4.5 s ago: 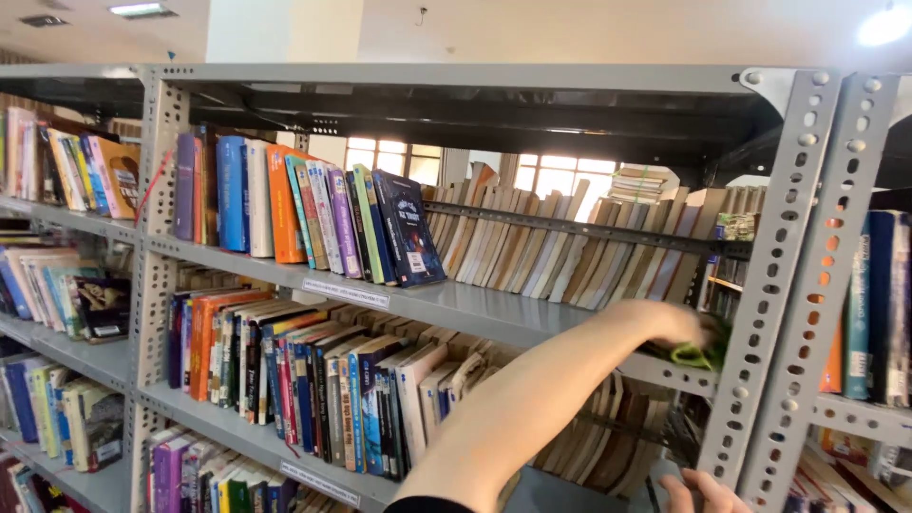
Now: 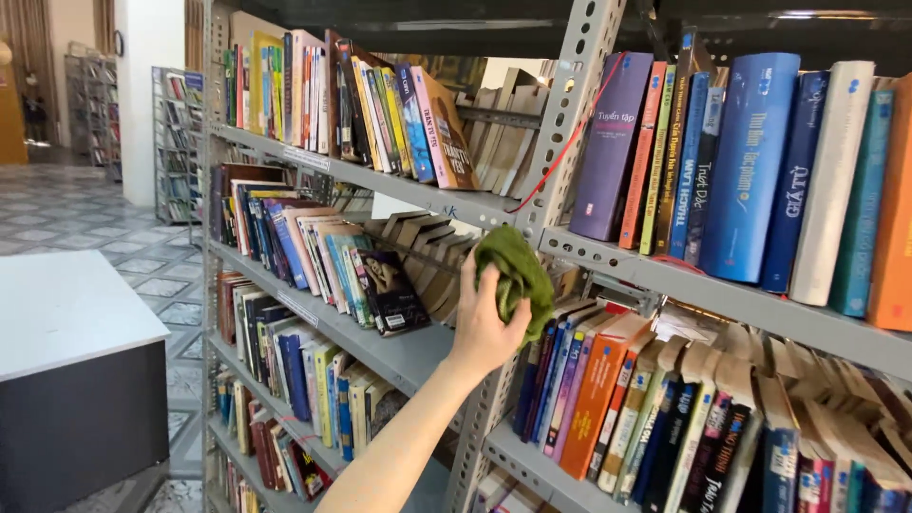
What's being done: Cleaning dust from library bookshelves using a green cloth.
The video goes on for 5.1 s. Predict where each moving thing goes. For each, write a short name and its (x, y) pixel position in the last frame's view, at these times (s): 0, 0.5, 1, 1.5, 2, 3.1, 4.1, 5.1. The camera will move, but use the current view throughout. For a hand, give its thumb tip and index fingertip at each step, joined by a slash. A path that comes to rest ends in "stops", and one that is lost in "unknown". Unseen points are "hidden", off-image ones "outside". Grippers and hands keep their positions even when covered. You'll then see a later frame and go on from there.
green cloth: (514, 279) (480, 421) (434, 399) (472, 438) (475, 449) (394, 406) (394, 397) (379, 382)
left hand: (524, 300)/(504, 265) (476, 451)/(471, 435) (446, 424)/(439, 394) (483, 469)/(475, 434) (481, 491)/(478, 444) (397, 431)/(392, 406) (396, 419)/(383, 399) (402, 390)/(387, 381)

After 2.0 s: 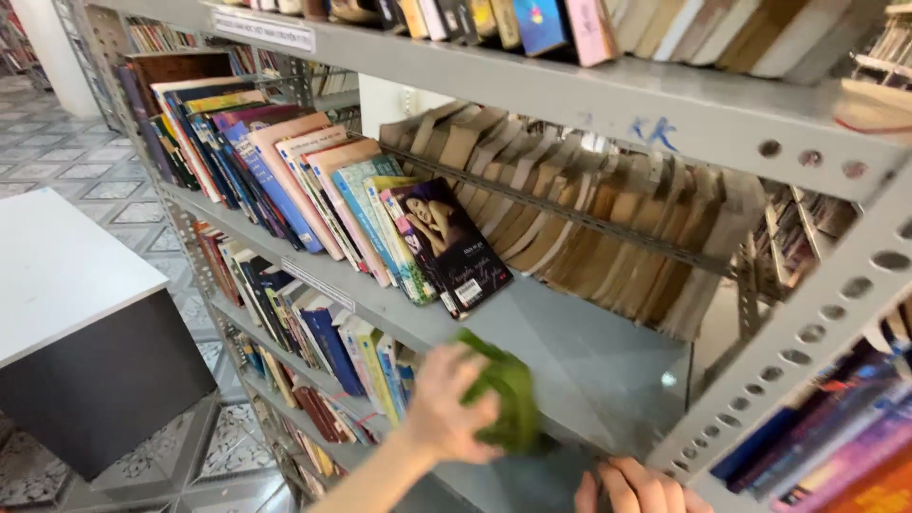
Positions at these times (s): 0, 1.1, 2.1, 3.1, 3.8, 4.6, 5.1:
green cloth: (497, 392) (398, 346) (397, 334) (376, 323) (298, 266) (456, 360) (564, 399)
left hand: (510, 436)/(501, 385) (407, 372)/(396, 349) (403, 355)/(384, 340) (403, 328)/(384, 323) (319, 286)/(297, 270) (460, 397)/(460, 369) (570, 398)/(561, 390)
right hand: (591, 471)/(602, 465) (504, 347)/(536, 313) (556, 414)/(588, 368) (486, 435)/(493, 408) (476, 444)/(481, 423) (504, 446)/(510, 427) (565, 499)/(572, 476)

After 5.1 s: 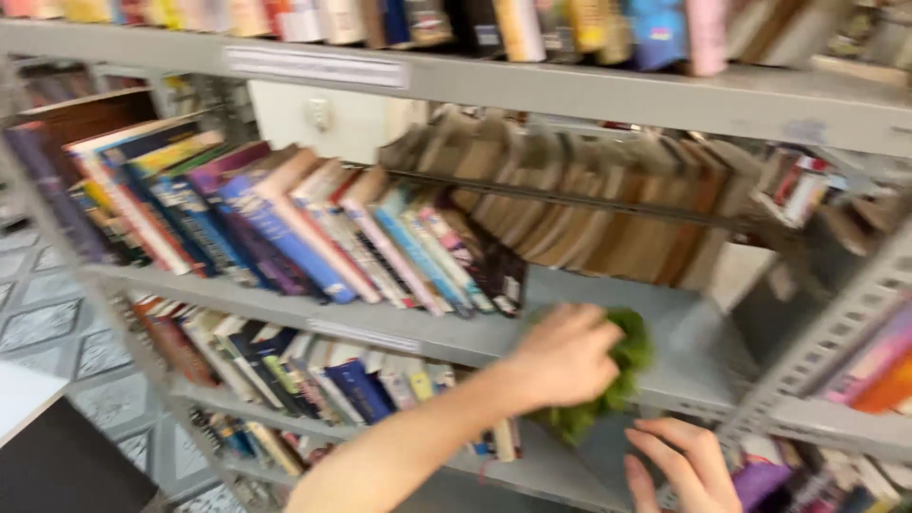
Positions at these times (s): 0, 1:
green cloth: (596, 370) (652, 334)
left hand: (602, 368)/(589, 364) (660, 344)/(649, 319)
right hand: (626, 458)/(631, 437) (697, 431)/(699, 413)

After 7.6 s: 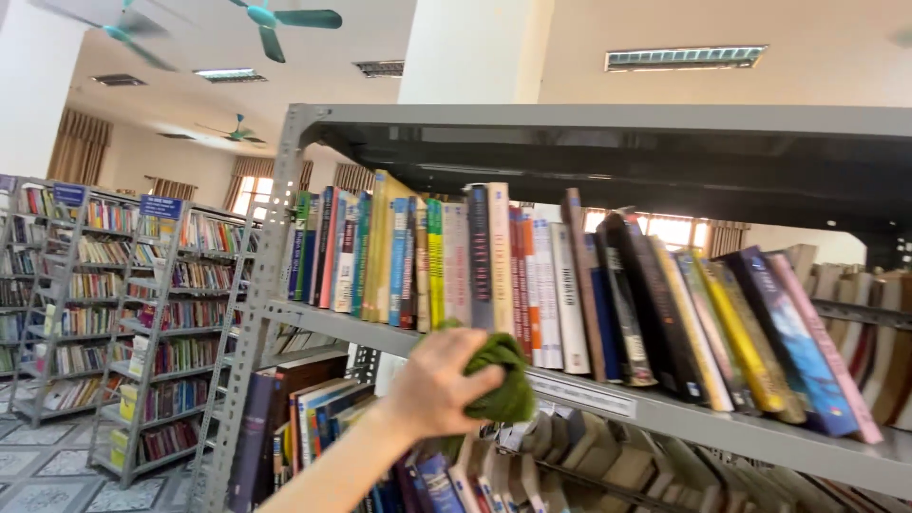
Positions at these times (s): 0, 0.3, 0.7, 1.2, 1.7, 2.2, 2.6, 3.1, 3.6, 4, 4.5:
green cloth: (492, 379) (291, 319) (216, 452) outside outside outside outside outside outside outside outside
left hand: (518, 392)/(502, 366) (309, 328)/(296, 293) (233, 460)/(224, 425) outside outside outside outside outside outside outside outside

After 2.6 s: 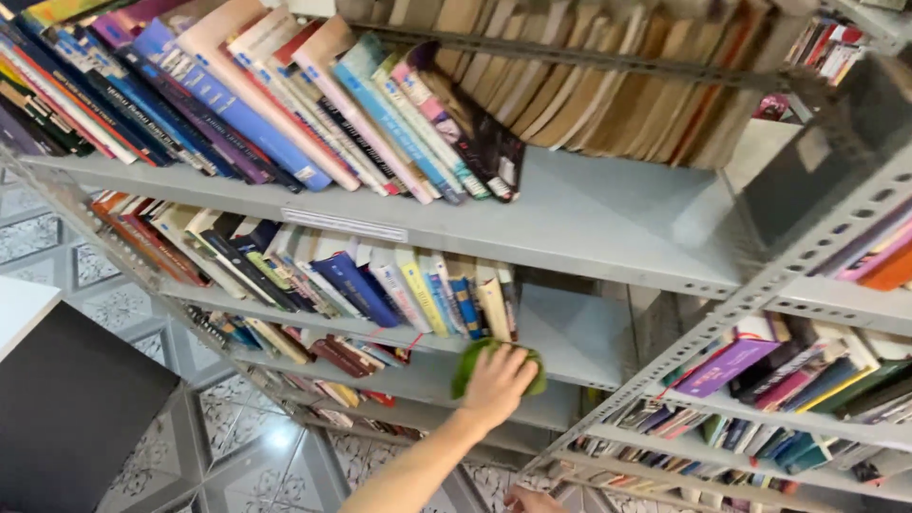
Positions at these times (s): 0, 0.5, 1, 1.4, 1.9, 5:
green cloth: (496, 369) (397, 363) (229, 326) (252, 328) (347, 351) (585, 344)
left hand: (521, 375)/(530, 362) (407, 369)/(422, 360) (255, 338)/(254, 313) (260, 335)/(270, 314) (358, 364)/(356, 348) (588, 365)/(596, 346)
right hand: (506, 504)/(508, 495) (481, 497)/(483, 487) (481, 489)/(485, 480) (480, 483)/(483, 475) (487, 496)/(490, 483) outside

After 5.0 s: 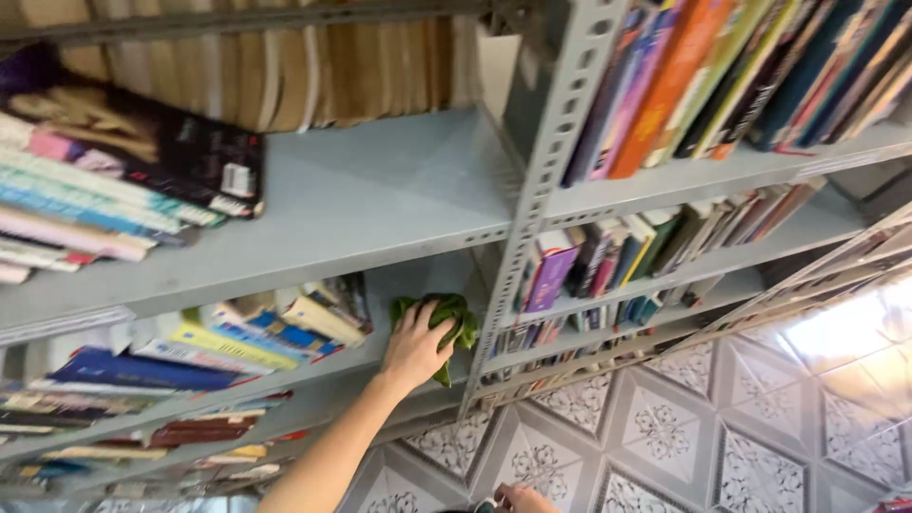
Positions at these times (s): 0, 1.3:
green cloth: (439, 325) (519, 411)
left hand: (449, 345)/(450, 322) (519, 425)/(523, 397)
right hand: (496, 509)/(497, 501) outside

